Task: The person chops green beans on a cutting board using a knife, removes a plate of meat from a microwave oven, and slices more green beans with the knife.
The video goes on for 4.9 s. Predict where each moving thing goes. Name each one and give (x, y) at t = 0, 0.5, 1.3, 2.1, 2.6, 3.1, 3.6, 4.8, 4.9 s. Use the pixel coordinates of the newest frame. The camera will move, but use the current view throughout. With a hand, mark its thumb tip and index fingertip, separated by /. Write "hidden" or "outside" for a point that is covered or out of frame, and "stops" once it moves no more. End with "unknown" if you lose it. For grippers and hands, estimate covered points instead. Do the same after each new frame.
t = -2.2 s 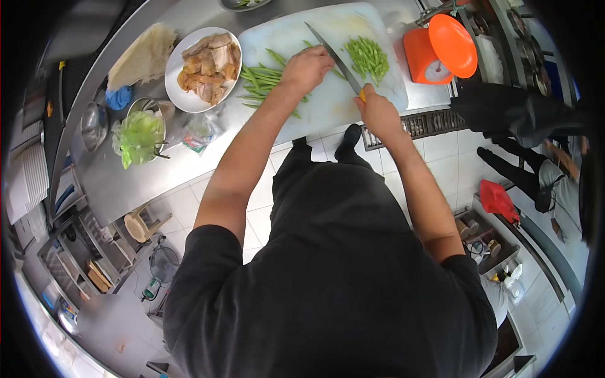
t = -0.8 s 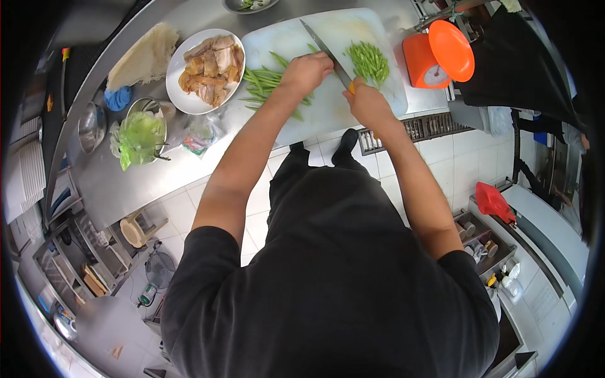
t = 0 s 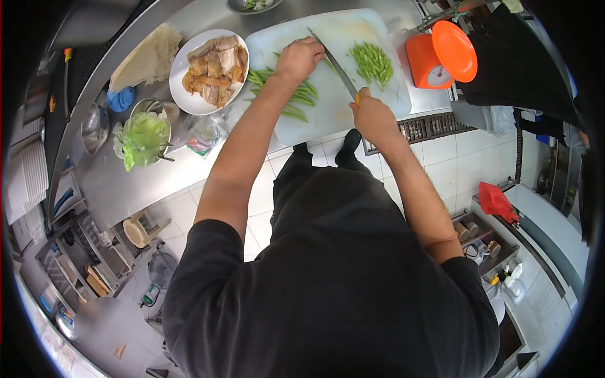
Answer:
yellow-handled knife: (344, 77) (340, 73) (328, 61) (334, 71) (343, 67) (387, 92) (352, 91) (360, 86) (360, 85)
small bunch of green beans: (326, 59) (325, 58) (320, 52) (337, 67) (338, 62) (339, 57) (340, 60) hidden hidden
left hand: (322, 55)/(322, 52) (319, 53)/(320, 49) (316, 50)/(316, 48) (323, 63)/(323, 60) (329, 68)/(329, 66) (353, 81)/(354, 79) (223, 140)/(221, 134) (302, 53)/(306, 47) (306, 53)/(311, 46)
right hand: (353, 106)/(363, 102) (344, 97)/(356, 94) (331, 83)/(343, 80) (341, 98)/(353, 95) (348, 90)/(359, 86) (389, 119)/(400, 121) (361, 112)/(370, 110) (368, 110)/(377, 107) (368, 109)/(377, 106)

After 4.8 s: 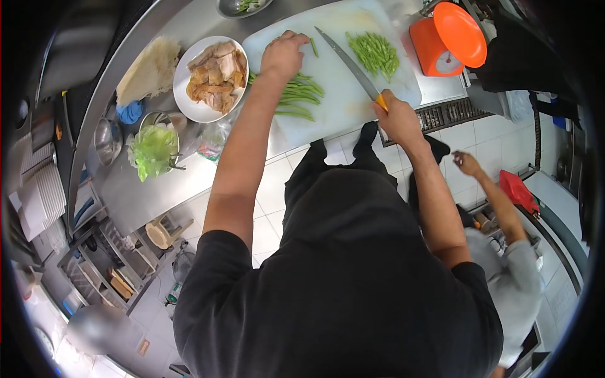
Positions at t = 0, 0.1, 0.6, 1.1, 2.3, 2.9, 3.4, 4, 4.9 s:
yellow-handled knife: (364, 80) (363, 79) (368, 86) (356, 79) (351, 69) (345, 64) (360, 80) (366, 88) (368, 88)
short green bean piece: (314, 47) (314, 47) (340, 60) (344, 66) (343, 67) (341, 67) hidden hidden hidden
small bunch of green beans: hidden hidden hidden hidden hidden hidden (296, 69) (349, 80) (349, 78)
left hand: (300, 51)/(304, 44) (304, 51)/(309, 42) (332, 59)/(337, 57) (338, 64)/(340, 63) (338, 63)/(339, 61) (335, 66)/(339, 64) (288, 67)/(293, 65) (339, 75)/(341, 72) (339, 73)/(340, 72)
right hand: (374, 104)/(384, 101) (374, 103)/(384, 100) (378, 112)/(389, 110) (366, 106)/(378, 102) (360, 93)/(372, 89) (351, 85)/(363, 82) (366, 104)/(377, 104) (377, 113)/(387, 109) (381, 115)/(391, 110)

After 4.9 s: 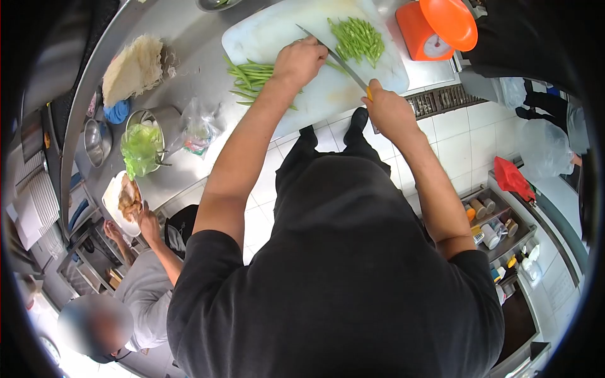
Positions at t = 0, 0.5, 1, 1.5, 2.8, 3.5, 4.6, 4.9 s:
yellow-handled knife: (351, 74) (340, 70) (340, 68) (331, 65) (325, 58) (317, 49) stops
small bunch of green beans: (331, 64) (326, 61) hidden hidden hidden (307, 43) hidden hidden
left hand: (320, 60)/(322, 58) (318, 61)/(319, 58) (316, 55)/(316, 51) (309, 52)/(311, 50) (303, 44)/(305, 43) (301, 43)/(303, 40) (303, 50)/(304, 46) (309, 53)/(305, 51)
right hand: (365, 101)/(376, 95) (353, 96)/(364, 91) (350, 93)/(363, 87) (339, 88)/(351, 82) (331, 80)/(344, 74) (327, 73)/(340, 65) (323, 73)/(336, 73) (324, 77)/(340, 78)

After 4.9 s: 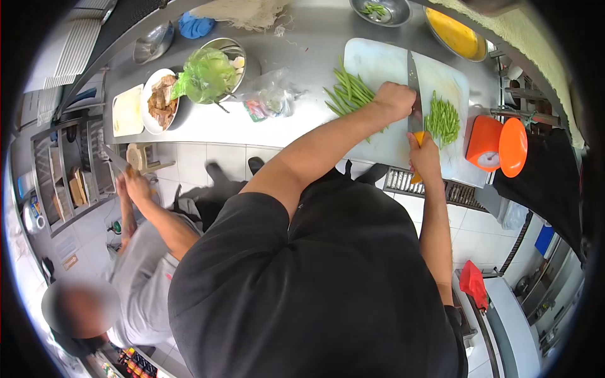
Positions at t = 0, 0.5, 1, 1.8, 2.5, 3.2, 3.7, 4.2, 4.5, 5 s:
yellow-handled knife: (415, 112) (435, 128) (426, 134) (423, 139) (423, 146) (417, 137) (415, 124) (421, 137) (415, 134) (415, 122)
small bunch of green beans: hidden hidden hidden hidden (412, 128) (408, 123) (405, 116) stops
left hand: (408, 108)/(405, 103) (225, 64)/(230, 55) (380, 101)/(382, 100) (407, 121)/(410, 119) (409, 122)/(408, 119) (408, 125)/(407, 119) (403, 127)/(406, 116) (404, 115)/(408, 112) stops
right hand: (409, 134)/(416, 142) (431, 153)/(441, 156) (423, 158)/(433, 160) (417, 158)/(427, 161) (418, 172)/(428, 174) (412, 163)/(421, 165) (410, 148)/(420, 150) (417, 161)/(427, 162) (410, 159)/(419, 160) (410, 147)/(420, 149)

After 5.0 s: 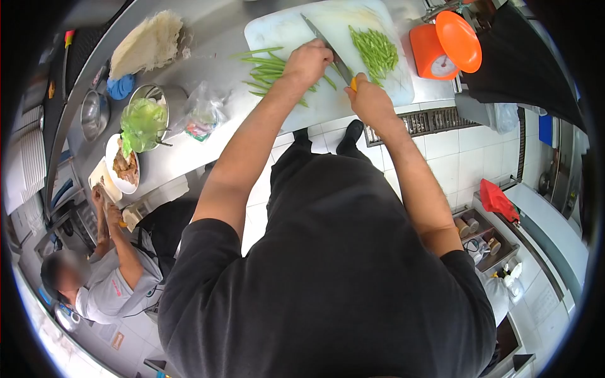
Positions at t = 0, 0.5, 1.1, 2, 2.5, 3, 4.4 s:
left hand: (325, 62)/(328, 60) (321, 57)/(324, 55) (319, 59)/(320, 54) (324, 61)/(327, 60) (321, 58)/(322, 53) (325, 65)/(325, 60) (324, 78)/(325, 75)
right hand: (347, 90)/(360, 87) (343, 90)/(356, 85) (337, 82)/(349, 78) (344, 89)/(357, 84) (346, 86)/(358, 81) (347, 92)/(360, 88) (356, 95)/(369, 94)

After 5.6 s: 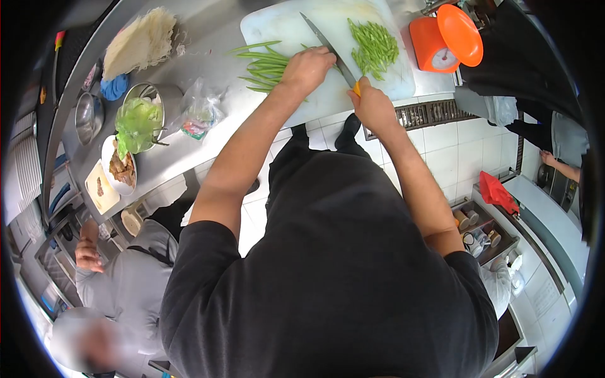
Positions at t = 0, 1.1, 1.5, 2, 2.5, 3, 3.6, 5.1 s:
yellow-handled knife: (344, 69) (339, 57) (346, 66) (334, 60) (331, 56) (323, 49) (321, 52) (314, 45)
green bean: (329, 60) (332, 61) (332, 61) (327, 58) (323, 54) (315, 50) (314, 49) hidden
left hand: (327, 65)/(329, 63) (336, 69)/(337, 65) (324, 59)/(326, 55) (322, 57)/(323, 53) (318, 54)/(320, 52) (308, 49)/(311, 43) (309, 48)/(311, 46) (308, 57)/(309, 51)
right hand: (350, 93)/(362, 88) (350, 82)/(360, 77) (356, 93)/(366, 86) (344, 85)/(354, 82) (340, 81)/(352, 75) (332, 75)/(344, 70) (329, 77)/(342, 71) (322, 69)/(337, 68)

